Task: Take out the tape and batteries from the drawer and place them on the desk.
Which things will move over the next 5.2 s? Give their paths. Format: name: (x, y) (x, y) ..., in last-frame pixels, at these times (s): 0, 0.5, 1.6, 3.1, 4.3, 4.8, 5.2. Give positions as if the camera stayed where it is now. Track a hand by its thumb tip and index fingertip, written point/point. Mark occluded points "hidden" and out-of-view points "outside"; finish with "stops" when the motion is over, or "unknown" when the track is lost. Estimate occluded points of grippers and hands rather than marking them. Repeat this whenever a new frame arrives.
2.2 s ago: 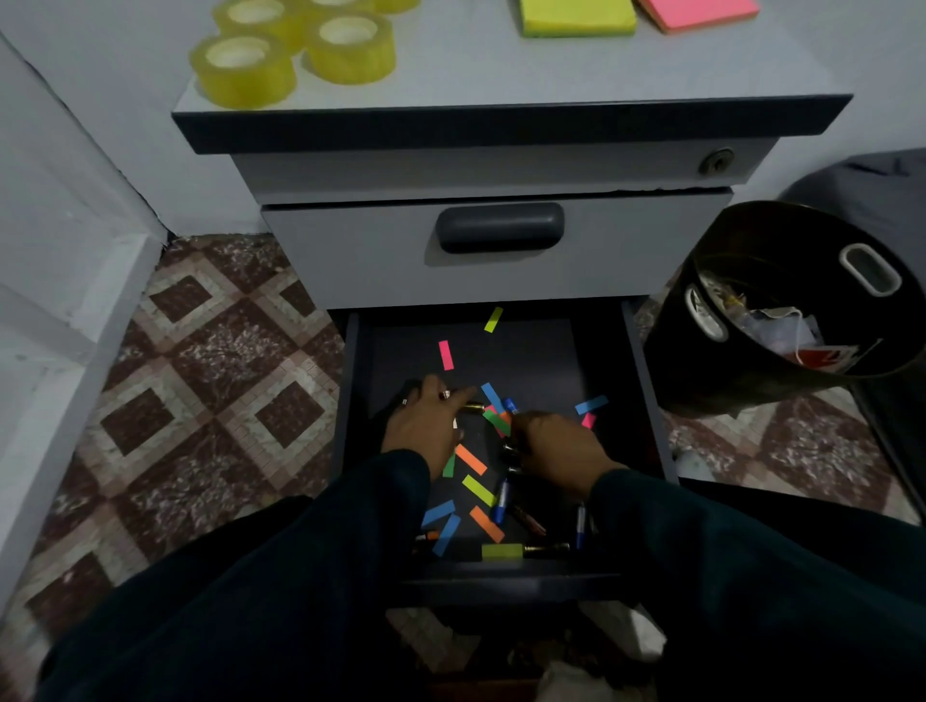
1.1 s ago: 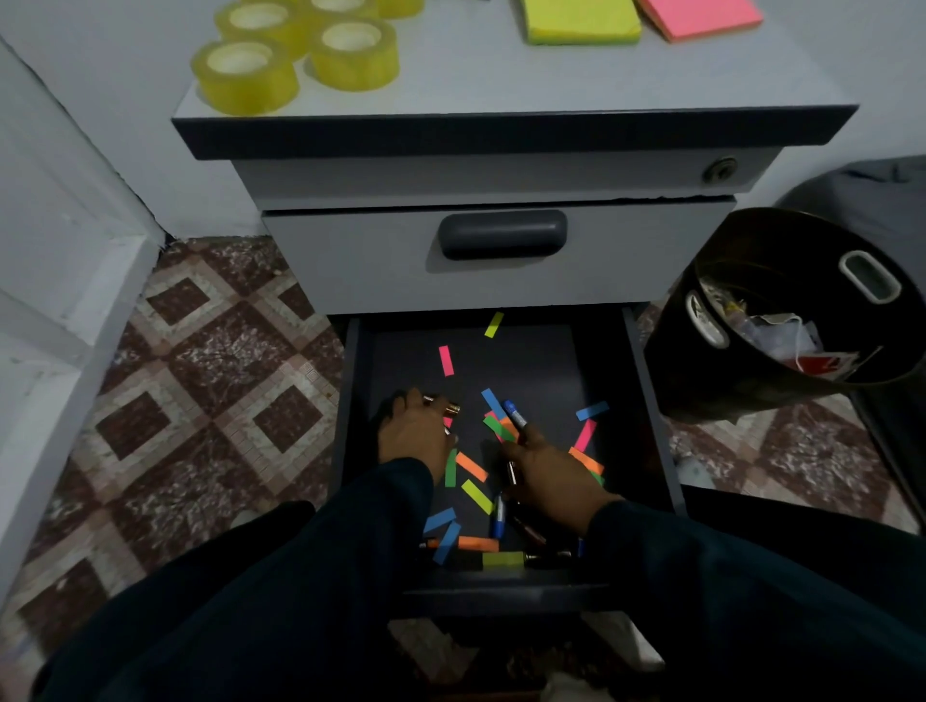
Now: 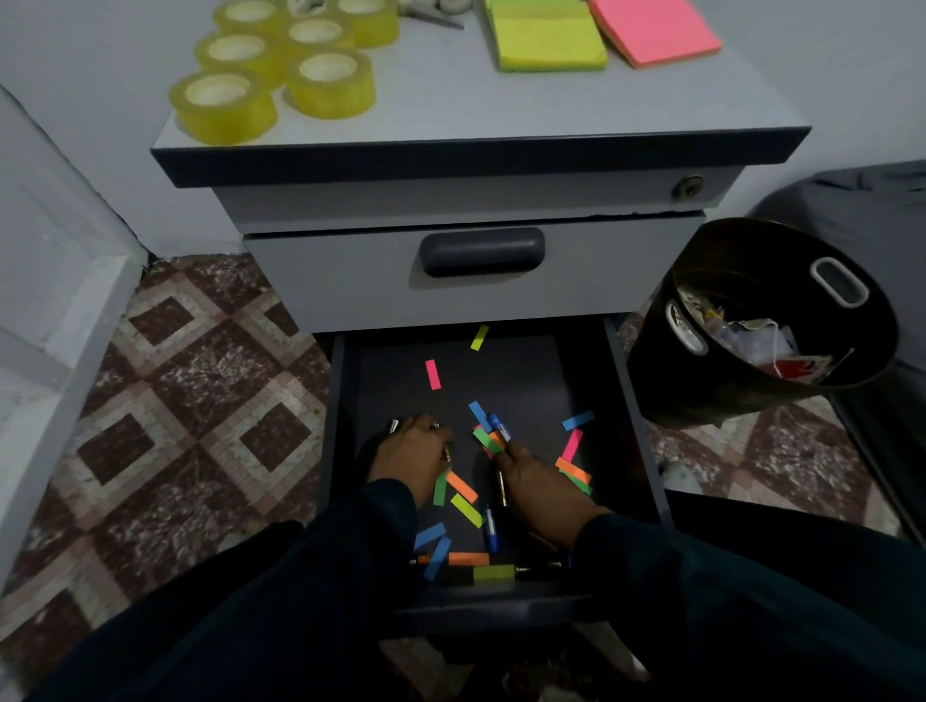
bunch of gold batteries: (443, 447) (452, 445) (421, 125) (423, 41) stops
bunch of gold batteries: (502, 485) (509, 457) (482, 123) (463, 41) stops
bunch of silver batteries: hidden hidden (399, 461) (399, 461) (409, 435) (404, 431) (403, 441)
pair of blue batteries: (499, 427) (499, 427) (499, 427) (499, 427) (496, 424) (508, 447) (509, 477)
left hand: (446, 451)/(454, 423) (462, 453)/(464, 406) (433, 133)/(431, 14) (426, 190)/(415, 127) (398, 460)/(428, 429) (396, 461)/(413, 429) (394, 459)/(403, 441)
right hand: (511, 484)/(489, 446) (513, 464)/(490, 422) (480, 141)/(449, 48) (535, 168)/(509, 118) (512, 466)/(487, 429) (512, 461)/(491, 426) (507, 489)/(487, 458)

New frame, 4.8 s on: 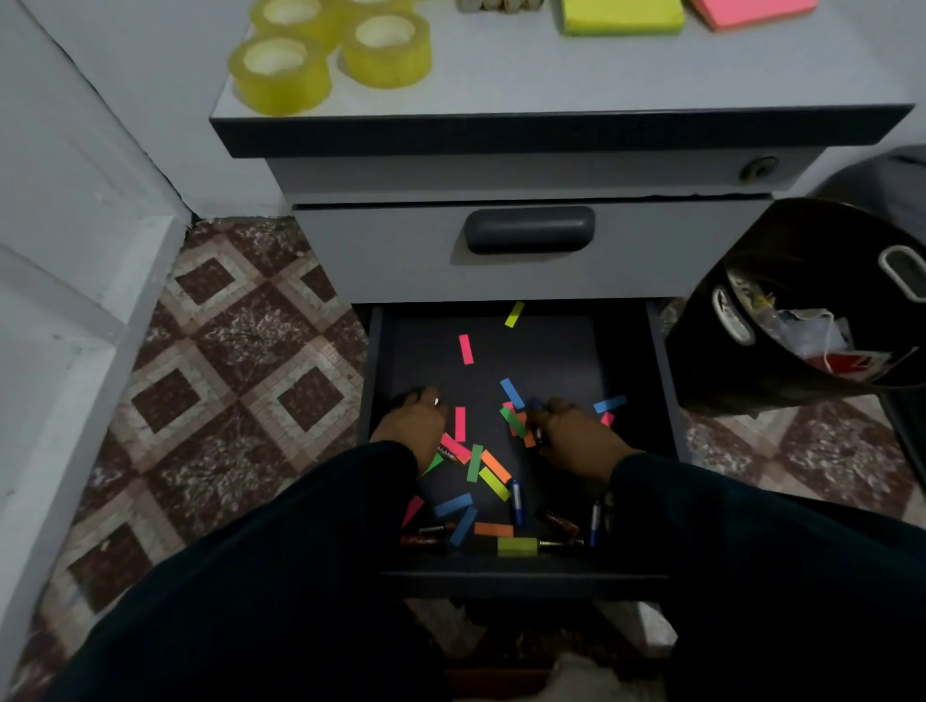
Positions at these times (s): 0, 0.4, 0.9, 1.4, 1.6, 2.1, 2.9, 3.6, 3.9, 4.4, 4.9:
bunch of silver batteries: (435, 404) (434, 412) (439, 423) (446, 426) (453, 438) (456, 456) (461, 458) (452, 456) (454, 450) (453, 445) (475, 423)
pair of blue batteries: (537, 426) (536, 455) (535, 454) (534, 456) (537, 454) (548, 460) (532, 467) (532, 465) (532, 459) (533, 459) (541, 434)
left hand: (427, 432)/(444, 402) (425, 430)/(434, 413) (423, 425)/(438, 412) (437, 417)/(433, 412) (448, 438)/(439, 429) (448, 454)/(455, 441) (466, 454)/(475, 441) (450, 464)/(466, 429) (449, 451)/(468, 421) (449, 450)/(466, 415) (473, 432)/(491, 394)
right hand: (541, 440)/(521, 404) (535, 467)/(516, 435) (511, 501)/(482, 472) (509, 499)/(484, 481) (511, 506)/(490, 476) (551, 461)/(556, 435) (528, 474)/(503, 434) (531, 468)/(509, 429) (531, 463)/(511, 424) (533, 464)/(511, 423) (541, 439)/(514, 398)

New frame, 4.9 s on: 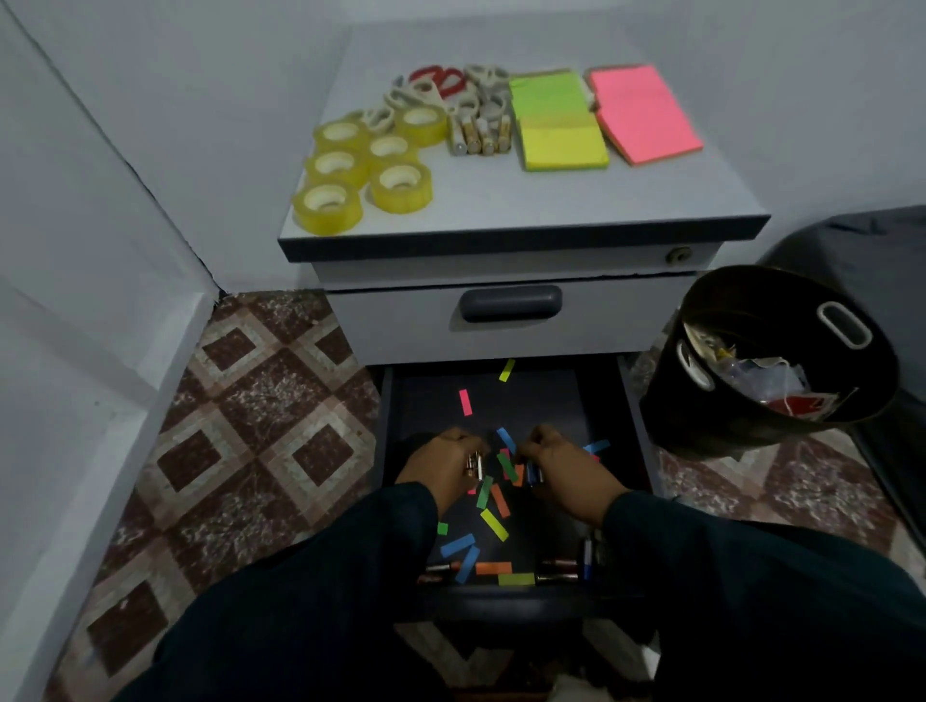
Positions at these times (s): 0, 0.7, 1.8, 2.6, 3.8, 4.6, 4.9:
bunch of silver batteries: (475, 466) (465, 332) (447, 173) (435, 164) stops
pair of blue batteries: (532, 473) (525, 333) (476, 181) (477, 168) stops
bunch of copper batteries: (435, 573) (435, 573) (435, 573) (435, 573) (449, 564) (454, 533) (461, 529)
bunch of black and blue batteries: hidden (617, 586) (617, 586) (617, 586) (589, 547) (553, 510) (547, 516)
left hand: (473, 474)/(488, 440) (463, 342)/(486, 290) (436, 159)/(448, 93) (485, 343)/(481, 308) (446, 554)/(442, 540) (466, 508)/(451, 488) (463, 551)/(466, 489)
right hand: (532, 477)/(508, 442) (522, 352)/(490, 306) (480, 175)/(476, 104) (549, 337)/(541, 305) (588, 546)/(592, 492) (553, 511)/(559, 472) (556, 531)/(542, 474)

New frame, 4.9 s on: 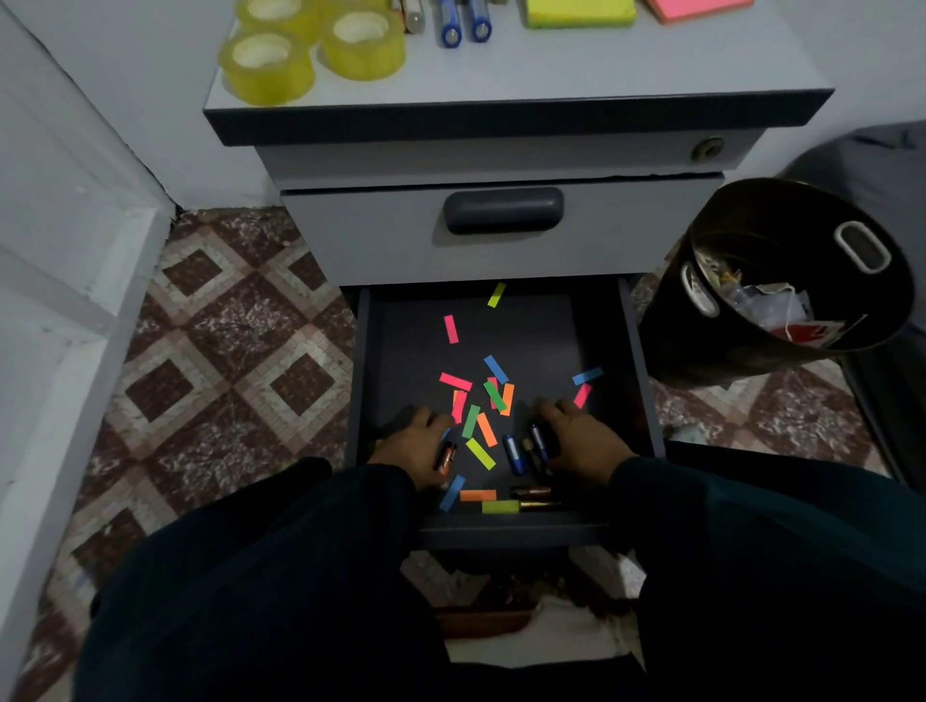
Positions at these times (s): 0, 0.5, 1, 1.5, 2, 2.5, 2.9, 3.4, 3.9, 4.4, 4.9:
bunch of copper batteries: (446, 459) (454, 464) (459, 462) (459, 463) (459, 463) (460, 457) (464, 456) (462, 449) (462, 449) (479, 417) (473, 306)
bunch of black and blue batteries: (535, 446) (518, 455) (515, 455) (514, 456) (514, 455) (515, 452) (513, 453) (512, 452) (514, 454) (523, 406) (533, 289)
bunch of blue and silver batteries: (514, 454) (492, 460) stops
left hand: (448, 480)/(451, 419) (456, 473)/(460, 427) (463, 470)/(475, 424) (461, 471)/(476, 427) (455, 467)/(472, 431) (455, 449)/(468, 426) (464, 468)/(474, 425) (459, 446)/(468, 420) (458, 444)/(472, 418) (481, 421)/(496, 387) (474, 313)/(491, 264)
right hand: (543, 460)/(531, 403) (517, 470)/(499, 418) (504, 476)/(496, 423) (504, 473)/(490, 418) (512, 471)/(495, 416) (512, 460)/(499, 413) (513, 458)/(499, 410) (511, 456)/(495, 410) (511, 460)/(496, 412) (526, 424)/(501, 374) (538, 316)/(502, 241)

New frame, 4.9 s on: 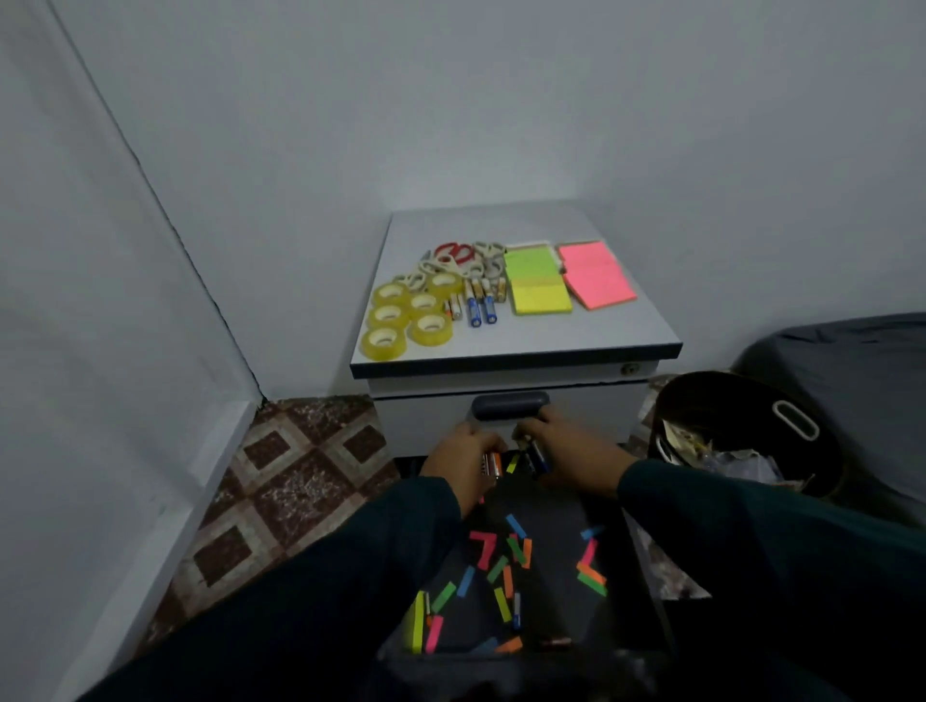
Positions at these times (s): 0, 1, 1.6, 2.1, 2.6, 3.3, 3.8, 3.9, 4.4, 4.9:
bunch of copper batteries: (493, 466) (470, 292) (469, 292) (459, 299) (459, 299) (459, 299) hidden hidden hidden hidden
bunch of black and blue batteries: (535, 456) (505, 298) (505, 297) (505, 288) (505, 288) (505, 288) (505, 288) (505, 288) hidden hidden
bunch of black and gold batteries: (554, 643) (554, 643) (554, 643) (554, 643) (554, 643) (554, 643) (550, 635) (548, 633) (556, 604) (554, 605)
left hand: (494, 471)/(503, 439) (458, 296)/(475, 277) (466, 304)/(473, 280) (481, 416)/(481, 393) (470, 549)/(470, 525) (436, 593)/(437, 579) (442, 589)/(438, 576) (444, 591)/(441, 574) (501, 615)/(522, 576) (511, 615)/(525, 587)
right hand: (534, 472)/(509, 426) (504, 291)/(497, 262) (503, 304)/(500, 268) (526, 418)/(519, 381) (560, 549)/(547, 519) (551, 615)/(544, 602) (539, 634)/(525, 607) (536, 638)/(522, 607) (555, 607)/(551, 578) (551, 613)/(535, 563)

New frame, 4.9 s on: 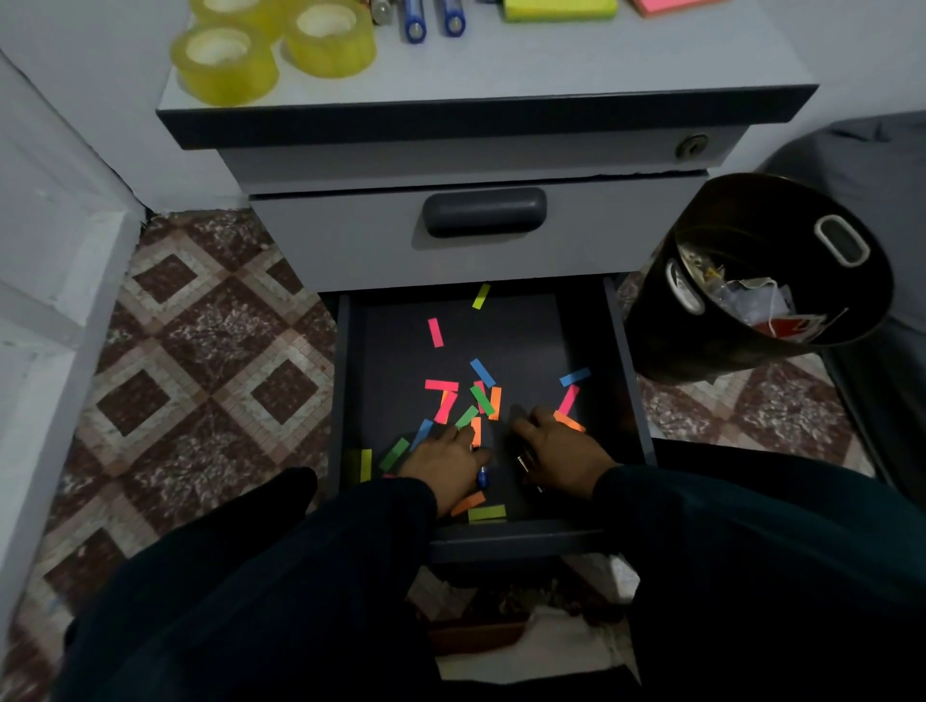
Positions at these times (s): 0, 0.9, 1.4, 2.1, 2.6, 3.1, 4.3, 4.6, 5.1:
bunch of blue and silver batteries: (482, 473) (480, 474) (479, 468) (466, 448) (468, 452) (459, 444) (469, 434) (471, 412) (452, 235)
bunch of black and gold batteries: (527, 468) (525, 471) (523, 469) (519, 465) (518, 464) (516, 462) (510, 438) (516, 410) (534, 207)
left hand: (474, 472)/(490, 441) (474, 468)/(493, 439) (486, 471)/(497, 449) (461, 463)/(472, 420) (473, 468)/(479, 433) (457, 450)/(473, 420) (471, 440)/(484, 414) (473, 424)/(486, 389) (458, 253)/(475, 193)
right hand: (521, 469)/(504, 415) (517, 478)/(495, 438) (518, 475)/(494, 431) (519, 472)/(493, 426) (519, 472)/(493, 423) (518, 470)/(494, 422) (516, 446)/(486, 395) (519, 419)/(490, 362) (517, 259)/(479, 162)

